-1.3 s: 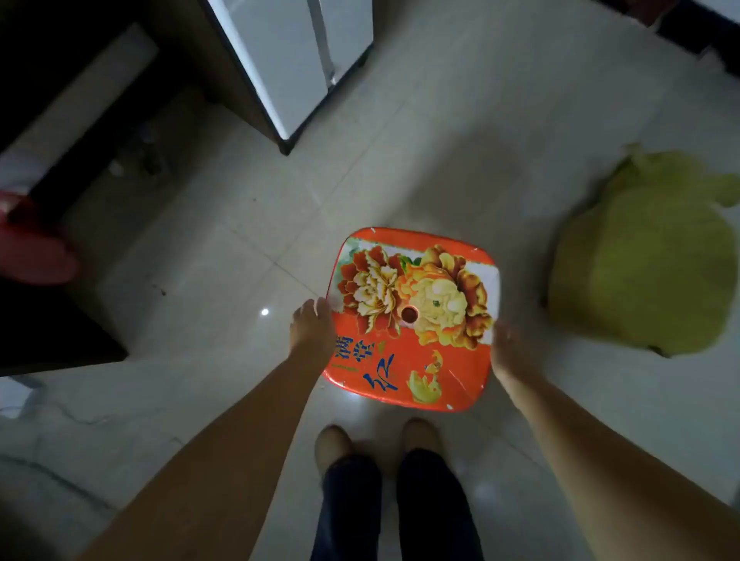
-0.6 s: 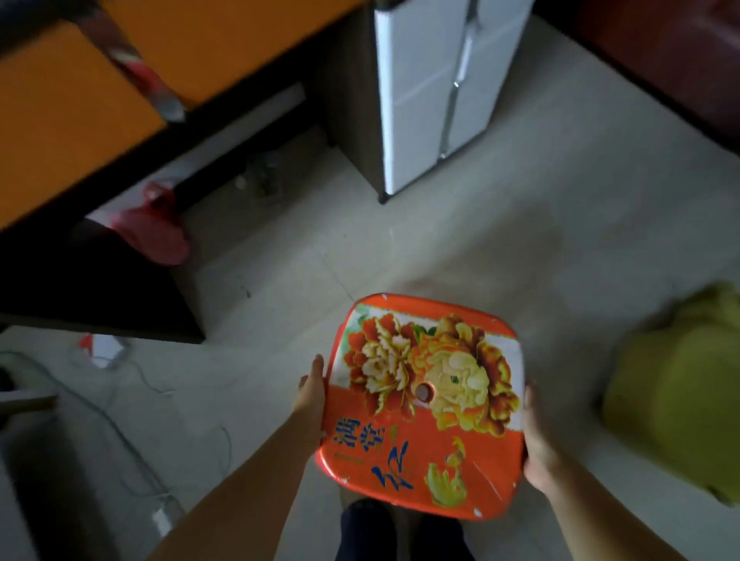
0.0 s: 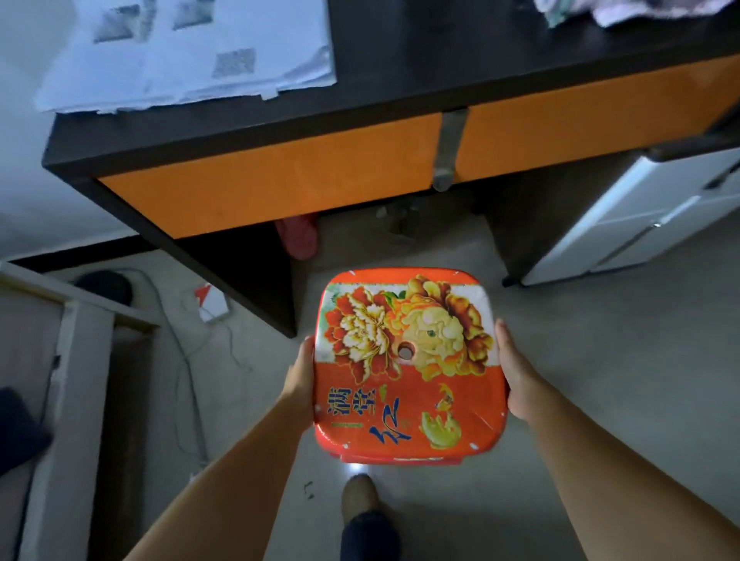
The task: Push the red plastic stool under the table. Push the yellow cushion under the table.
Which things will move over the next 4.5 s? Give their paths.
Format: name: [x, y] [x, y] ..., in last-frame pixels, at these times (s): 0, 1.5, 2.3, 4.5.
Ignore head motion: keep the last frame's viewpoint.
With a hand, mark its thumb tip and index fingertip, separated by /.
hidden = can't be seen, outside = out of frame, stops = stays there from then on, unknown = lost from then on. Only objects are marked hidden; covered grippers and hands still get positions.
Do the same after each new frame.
red plastic stool with floral seat: [408, 362] [337, 279] stops
left hand: [319, 341]/[346, 361] [373, 313]/[369, 305] outside [685, 530]/[702, 542]
right hand: [494, 318]/[457, 342] [420, 317]/[428, 311] outside outside

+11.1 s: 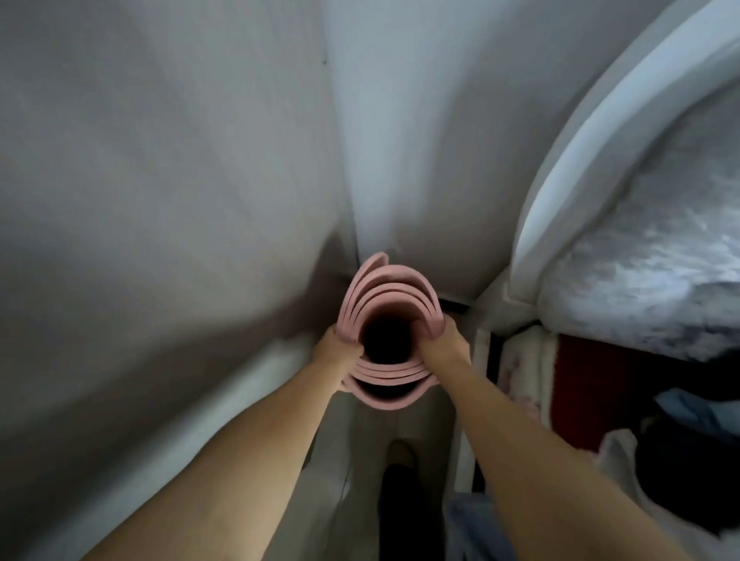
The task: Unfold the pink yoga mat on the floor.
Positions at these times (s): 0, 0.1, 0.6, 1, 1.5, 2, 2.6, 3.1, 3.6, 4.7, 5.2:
pink yoga mat: [388, 335] [374, 375] outside outside hidden outside outside outside outside outside outside
left hand: [360, 350]/[351, 331] [347, 383]/[339, 359] outside outside unknown
right hand: [421, 326]/[431, 317] [410, 352]/[426, 345] outside outside outside outside outside outside outside outside outside

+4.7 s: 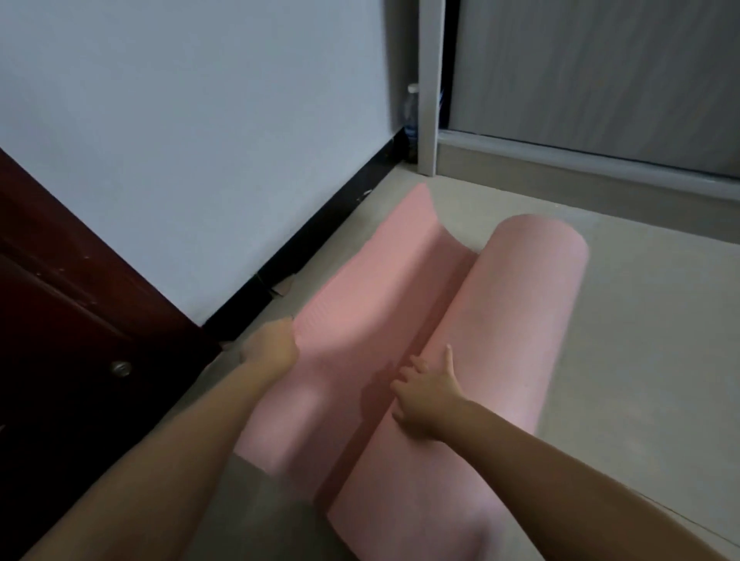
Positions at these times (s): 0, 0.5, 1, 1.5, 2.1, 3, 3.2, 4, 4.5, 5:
pink yoga mat: [434, 353] [442, 372] [539, 441] outside outside outside outside outside outside outside
left hand: [282, 337]/[286, 330] [370, 426]/[365, 388] [582, 431]/[567, 426] outside outside outside outside outside outside outside
right hand: [392, 399]/[394, 379] [404, 407]/[414, 399] [622, 454]/[605, 423] outside outside outside outside unknown

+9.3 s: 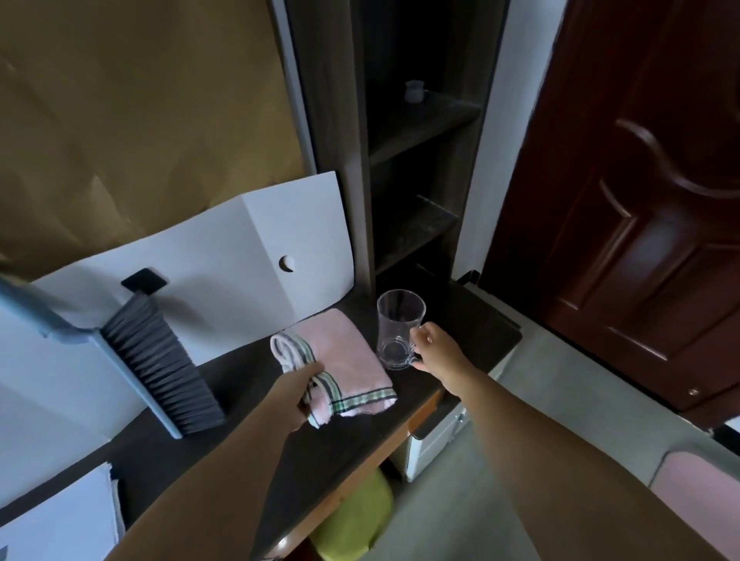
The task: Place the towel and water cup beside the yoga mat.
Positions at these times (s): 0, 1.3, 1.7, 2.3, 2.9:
folded pink towel with striped edge: [336, 364] [708, 343] [671, 344] [607, 413] [594, 419]
clear glass mug: [400, 330] outside outside [663, 435] [649, 440]
left hand: [329, 372]/[329, 368] [715, 335]/[704, 336] [670, 339]/[664, 338] [605, 408]/[605, 404] [590, 415]/[590, 412]
right hand: [411, 331]/[409, 338] outside outside [666, 444]/[658, 450] [650, 448]/[640, 452]

